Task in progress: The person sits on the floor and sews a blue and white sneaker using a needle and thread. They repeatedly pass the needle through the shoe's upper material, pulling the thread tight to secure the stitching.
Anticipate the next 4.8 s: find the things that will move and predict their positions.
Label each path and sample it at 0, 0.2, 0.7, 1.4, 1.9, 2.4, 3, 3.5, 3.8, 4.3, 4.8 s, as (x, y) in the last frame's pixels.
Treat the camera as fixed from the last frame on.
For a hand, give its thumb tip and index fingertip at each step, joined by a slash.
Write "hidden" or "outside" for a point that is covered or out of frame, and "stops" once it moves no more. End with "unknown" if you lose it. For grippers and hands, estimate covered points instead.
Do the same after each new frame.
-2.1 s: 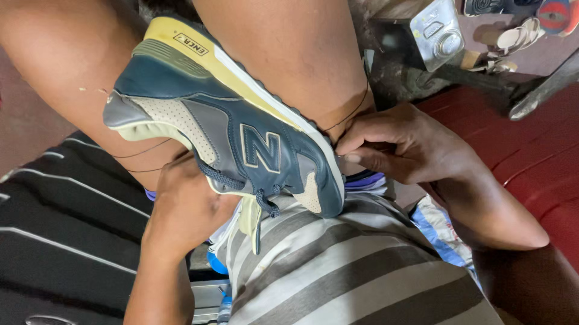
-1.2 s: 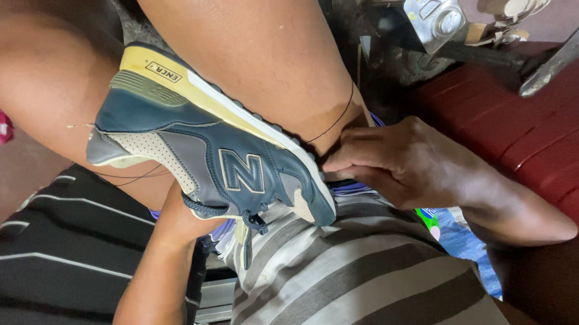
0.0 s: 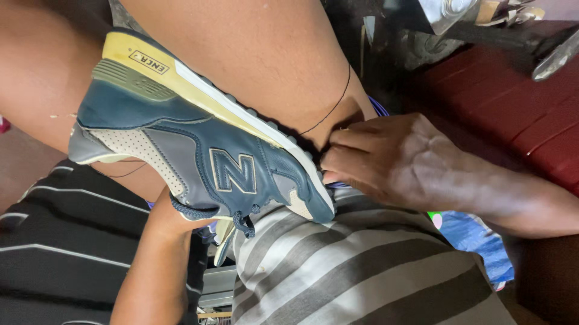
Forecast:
blue and white sneaker: (201, 138) (203, 141) (200, 146) (204, 153) (195, 136) (199, 138) (205, 137) (186, 146) (206, 159) stops
stitching awl needle: hidden hidden (344, 150) (347, 162) (326, 193) (342, 191) (363, 160) (330, 173) (435, 160) (392, 178) (382, 183)
black thread: (335, 107) (334, 107) (328, 114) (321, 110) (332, 106) (335, 104) (341, 99) (347, 104) (346, 104) (380, 113) hidden
left hand: (229, 204)/(227, 171) (227, 200)/(226, 171) (227, 190)/(219, 172) (339, 165)/(335, 155) (266, 200)/(259, 186) (244, 206)/(244, 176) (228, 227)/(229, 214) (203, 282)/(203, 277) (211, 269)/(209, 271) (212, 283)/(202, 289) (346, 220)/(334, 151)
right hand: (327, 180)/(338, 169) (326, 181)/(352, 164) (350, 150)/(388, 134) (351, 173)/(377, 150) (313, 176)/(308, 168) (319, 181)/(312, 168) (339, 168)/(327, 155) (325, 187)/(292, 152) (379, 190)/(369, 192) (357, 219)/(351, 221) (341, 206)/(323, 175)

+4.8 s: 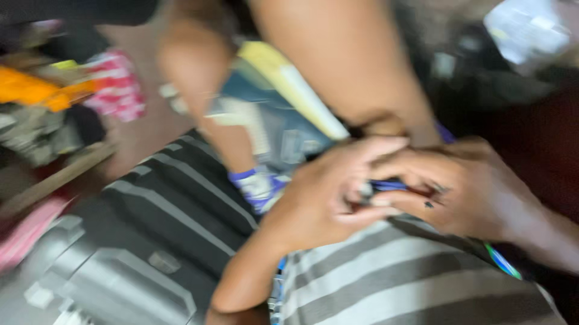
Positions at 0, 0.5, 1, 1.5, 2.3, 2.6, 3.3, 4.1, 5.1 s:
blue and white sneaker: (280, 117) (280, 117) (280, 117) (280, 117) (304, 118) (304, 116) (281, 132) (302, 124) (285, 147)
stitching awl needle: (434, 191) hidden hidden hidden (412, 174) (403, 175) (405, 185) (407, 198) hidden
black thread: hidden hidden hidden hidden (438, 116) (430, 122) (424, 130) (420, 116) (398, 133)
left hand: (392, 208)/(395, 140) (432, 184)/(420, 135) (431, 163)/(416, 125) (441, 221)/(449, 143) (283, 163)/(276, 177) (177, 143)/(168, 169) (292, 184)/(292, 165) (303, 195)/(306, 175) (308, 200)/(300, 145)
right hand: (388, 204)/(377, 173) (312, 180)/(311, 160) (311, 177)/(310, 151) (429, 201)/(431, 161) (371, 200)/(375, 143) (365, 201)/(367, 142) (407, 224)/(404, 141) (369, 207)/(383, 205) (481, 120)/(447, 130)

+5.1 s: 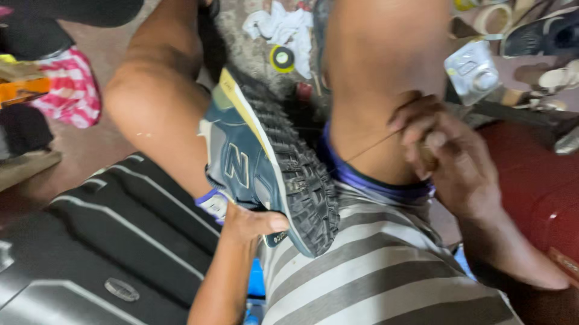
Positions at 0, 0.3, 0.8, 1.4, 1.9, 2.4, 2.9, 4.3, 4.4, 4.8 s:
blue and white sneaker: (262, 162) (266, 165) (273, 152) (265, 150) (264, 144) (271, 143) (260, 146) (269, 134) (270, 134) (253, 130)
stitching awl needle: hidden hidden (301, 220) (312, 216) (329, 201) (342, 192) (345, 194) hidden hidden hidden
black thread: (373, 146) (348, 161) (393, 122) stops
left hand: (284, 216)/(274, 161) (266, 213)/(269, 154) (279, 231)/(268, 157) (287, 232)/(264, 159) (301, 224)/(282, 164) (315, 218)/(319, 200) (327, 224)/(323, 205) (332, 208)/(325, 189) (329, 212)/(322, 193) (328, 214)/(313, 184)
right hand: (437, 135)/(410, 144) (412, 144)/(402, 131) (340, 227)/(310, 216) (352, 229)/(322, 209) (367, 211)/(342, 196) (370, 192)/(347, 185) (379, 202)/(354, 189) (359, 180)/(363, 183) (361, 180)/(364, 179) (363, 187)/(364, 188)

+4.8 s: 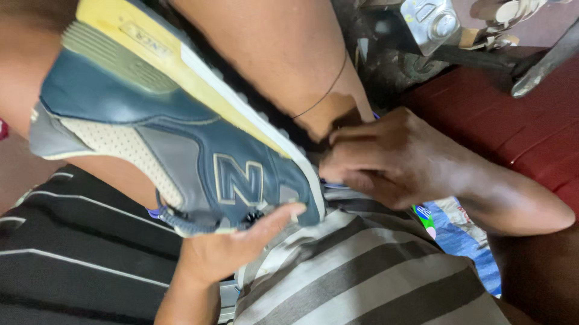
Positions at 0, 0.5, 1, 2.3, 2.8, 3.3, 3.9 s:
blue and white sneaker: (185, 131) (214, 128) (223, 130) (208, 134) (198, 130) (204, 138) (201, 128)
stitching awl needle: hidden hidden hidden hidden hidden (336, 156) (362, 150)
black thread: (329, 90) (116, 197) (147, 178) (324, 97) (321, 98) (330, 98) (341, 85)
left hand: (296, 212)/(275, 182) (33, 223)/(40, 226) (223, 187)/(219, 178) (240, 189)/(232, 167) (232, 190)/(222, 170) (207, 188)/(197, 179) (135, 201)/(115, 194)
right hand: (331, 174)/(332, 176) (337, 156)/(328, 149) (349, 157)/(334, 151) (342, 162)/(324, 158) (348, 169)/(332, 161) (328, 171)/(374, 144) (360, 159)/(403, 143)

